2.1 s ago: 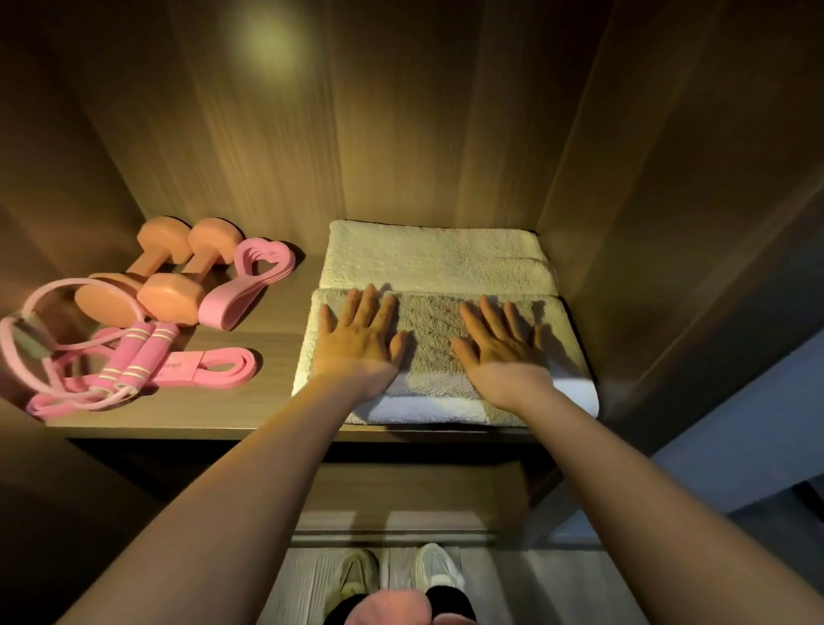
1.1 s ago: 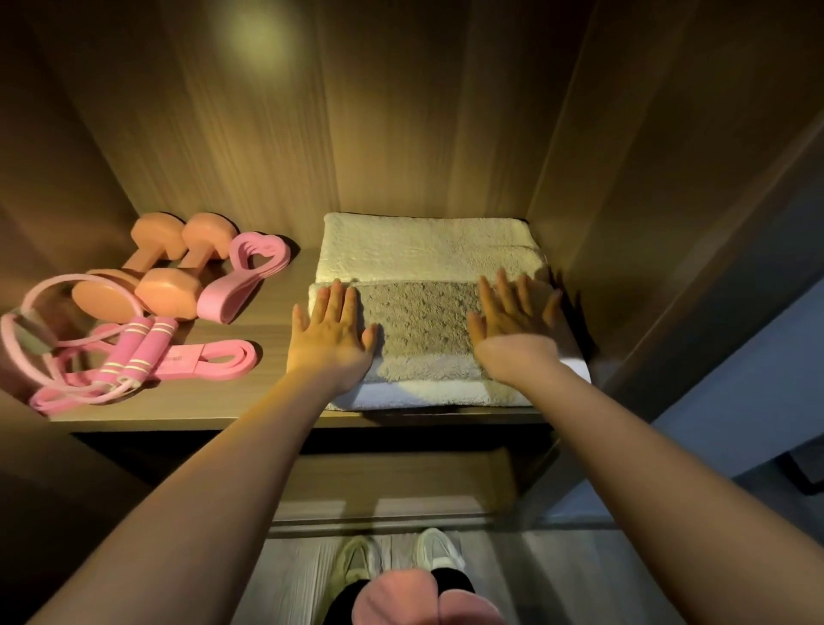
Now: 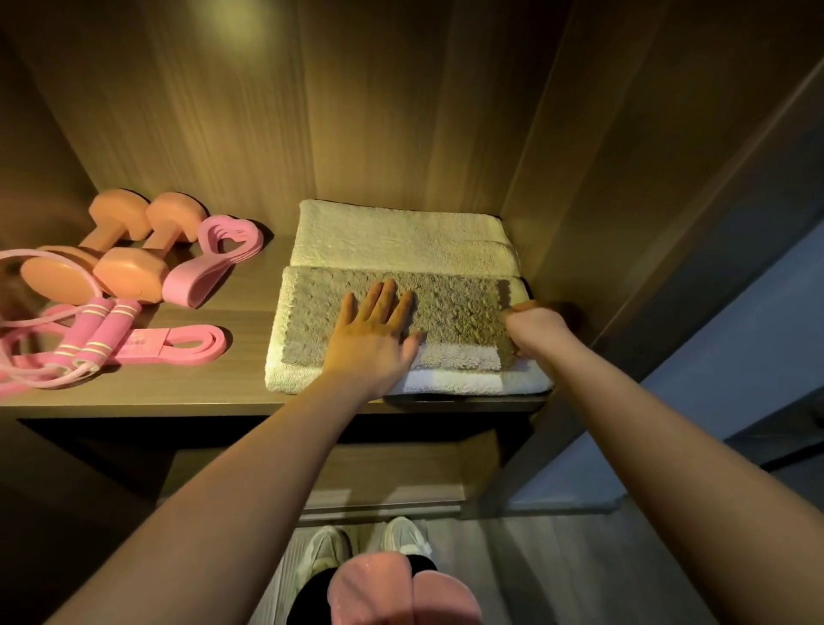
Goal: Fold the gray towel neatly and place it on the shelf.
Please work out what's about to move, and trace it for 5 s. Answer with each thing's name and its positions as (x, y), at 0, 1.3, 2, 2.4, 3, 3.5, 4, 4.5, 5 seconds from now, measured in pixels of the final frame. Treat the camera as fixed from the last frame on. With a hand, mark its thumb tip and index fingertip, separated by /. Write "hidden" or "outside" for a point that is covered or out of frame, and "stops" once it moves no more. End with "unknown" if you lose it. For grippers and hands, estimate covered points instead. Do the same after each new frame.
gray textured towel: (399, 320) (339, 305) (342, 310) (345, 338) outside outside outside outside (349, 590)
left hand: (421, 327)/(409, 285) (300, 301)/(298, 271) (326, 271)/(317, 290) (340, 305)/(339, 279) outside outside outside (285, 578)/(293, 554) (248, 514)/(268, 493)
right hand: (508, 316)/(507, 332) (363, 322)/(351, 291) (372, 328)/(365, 297) (395, 331)/(446, 285) outside outside outside outside/(453, 534) (404, 614)/(429, 560)

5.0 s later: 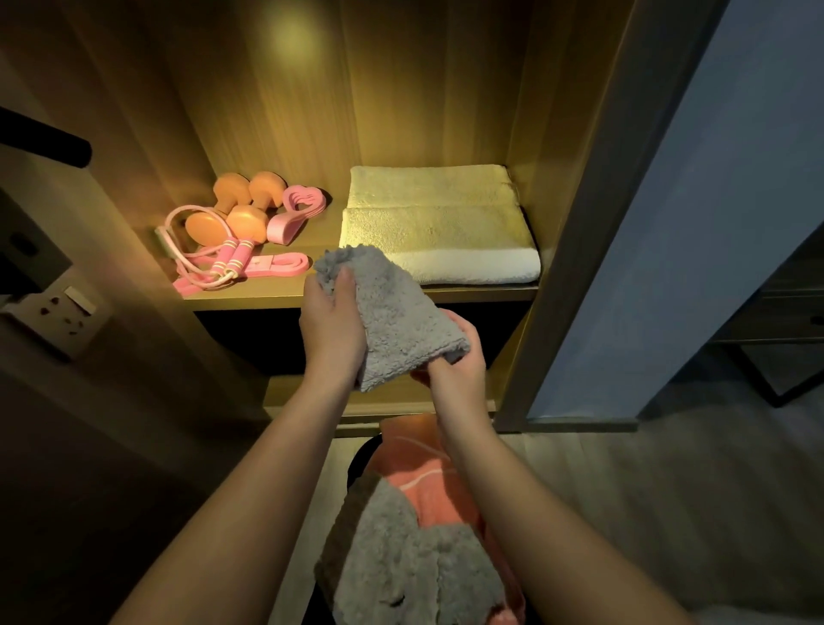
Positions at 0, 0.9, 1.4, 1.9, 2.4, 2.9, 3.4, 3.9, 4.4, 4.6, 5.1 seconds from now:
gray textured towel: (389, 316) (376, 306) (386, 303) (410, 309) (413, 303) (424, 332) (443, 329) (435, 367) (437, 358) stops
left hand: (341, 265)/(348, 268) (320, 261)/(310, 243) (328, 259)/(318, 239) (351, 270)/(335, 256) (346, 273)/(349, 274) (384, 266)/(392, 272) (407, 330)/(410, 311) (407, 358)/(412, 315) (385, 313)/(382, 328) (373, 311)/(374, 333) (391, 304)/(391, 324)
right hand: (417, 329)/(430, 312) (438, 345)/(402, 351) (450, 312)/(407, 302) (479, 292)/(423, 276) (469, 328)/(449, 312) (467, 305)/(460, 316) (484, 333)/(489, 312) (458, 351)/(462, 326) (484, 316)/(487, 331) (485, 316)/(485, 327) (482, 316)/(480, 332)

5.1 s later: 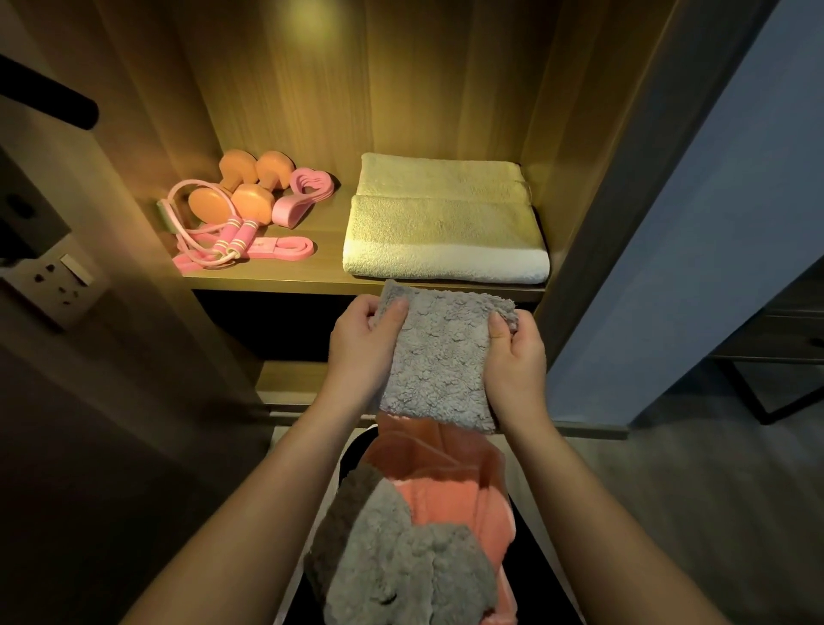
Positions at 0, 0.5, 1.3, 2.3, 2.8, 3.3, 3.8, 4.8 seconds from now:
gray textured towel: (442, 356) (449, 352) (400, 328) (430, 301) (407, 185) (401, 162) (399, 171) (395, 172)
left hand: (402, 296)/(399, 317) (439, 373)/(445, 355) (404, 307)/(397, 312) (391, 272)/(394, 276) (384, 166)/(381, 180) (370, 147)/(368, 151) (401, 168)/(402, 151) (414, 226)/(394, 195)
right hand: (493, 315)/(490, 330) (461, 311)/(423, 338) (466, 334)/(463, 324) (455, 298)/(450, 283) (436, 168)/(435, 186) (430, 157)/(435, 166) (408, 177)/(409, 155) (441, 221)/(464, 198)

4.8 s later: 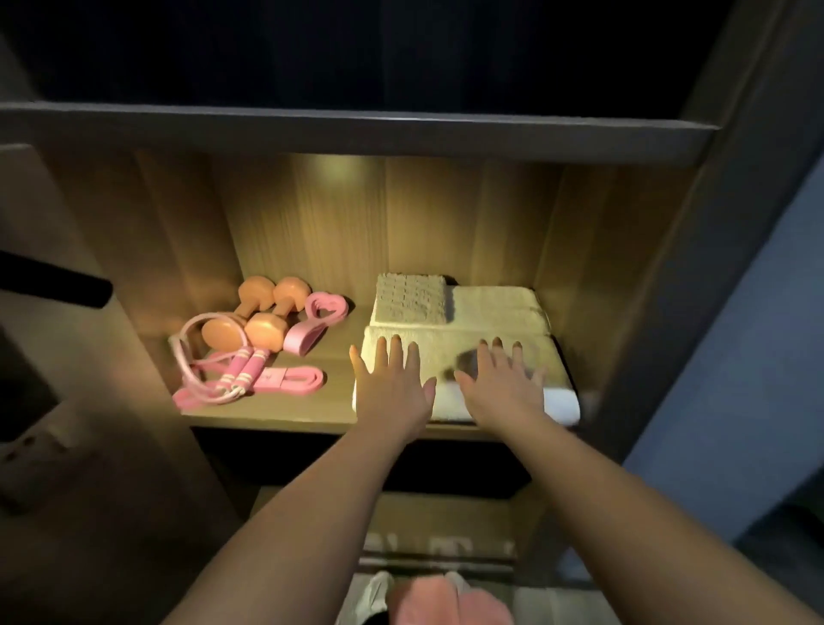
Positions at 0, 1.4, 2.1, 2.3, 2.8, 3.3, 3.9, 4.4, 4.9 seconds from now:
gray textured towel: hidden outside outside outside outside outside outside (468, 525) (457, 399)
left hand: (431, 373)/(410, 338) outside outside outside outside outside outside (364, 422)/(365, 435) (386, 334)/(393, 330)
right hand: (460, 368)/(483, 339) outside outside outside outside outside outside (572, 429)/(565, 432) (522, 336)/(512, 337)

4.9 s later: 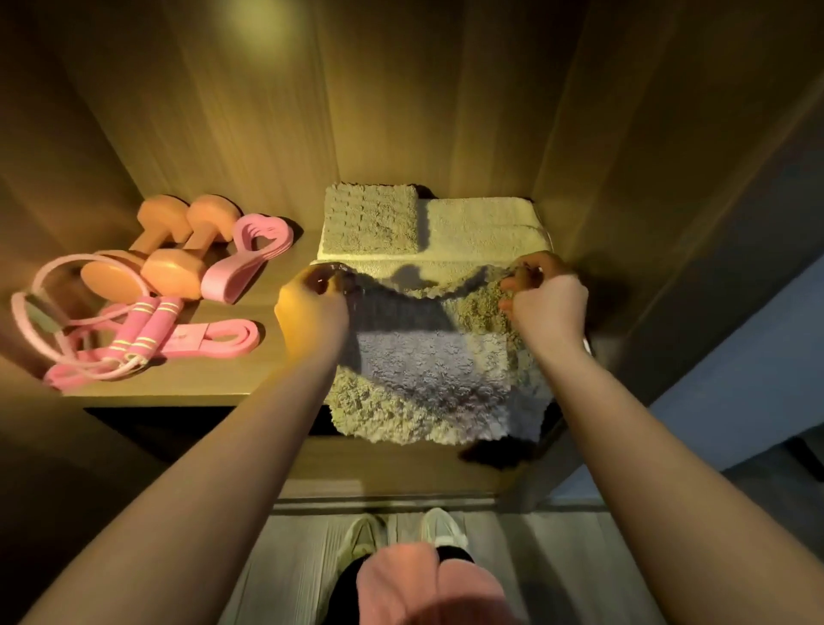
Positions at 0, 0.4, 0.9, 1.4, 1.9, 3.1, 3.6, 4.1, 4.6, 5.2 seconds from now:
gray textured towel: (435, 361) (432, 341) (434, 346) (436, 337) (438, 362) (445, 383) (437, 348) (433, 349) (434, 342) (446, 485)
left hand: (333, 278)/(343, 271) (399, 302)/(381, 264) (335, 348)/(307, 316) (349, 424)/(328, 408) (340, 457)/(330, 472) (306, 425)/(309, 441) (330, 297)/(329, 301) (345, 312)/(332, 315) (315, 304)/(305, 305) (165, 464)/(174, 396)
right hand: (524, 273)/(511, 277) (462, 302)/(472, 267) (526, 347)/(544, 336) (527, 410)/(549, 403) (546, 450)/(551, 470) (602, 422)/(590, 429) (551, 304)/(552, 301) (526, 307)/(532, 311) (553, 315)/(558, 319) (691, 460)/(693, 406)

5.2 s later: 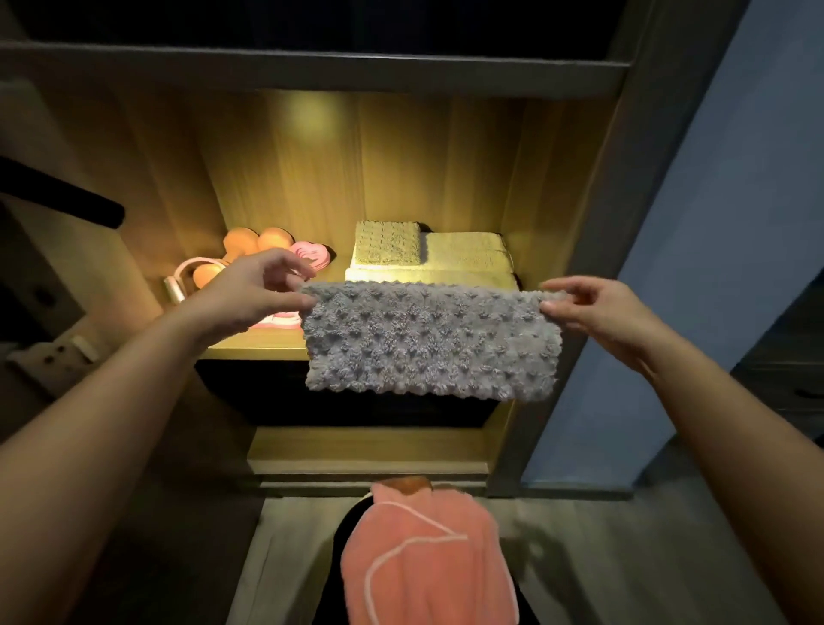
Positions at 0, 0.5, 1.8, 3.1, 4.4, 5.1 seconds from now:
gray textured towel: (431, 340) (435, 348) (422, 302) (420, 301) (426, 304) (427, 302)
left hand: (313, 309)/(316, 284) (315, 279)/(313, 280) (358, 278)/(354, 261) (393, 293)/(383, 270) (453, 295)/(441, 266) (453, 301)/(442, 275)
right hand: (534, 313)/(537, 294) (555, 308)/(547, 313) (494, 276)/(490, 285) (410, 277)/(408, 261) (479, 294)/(493, 277) (507, 312)/(503, 322)

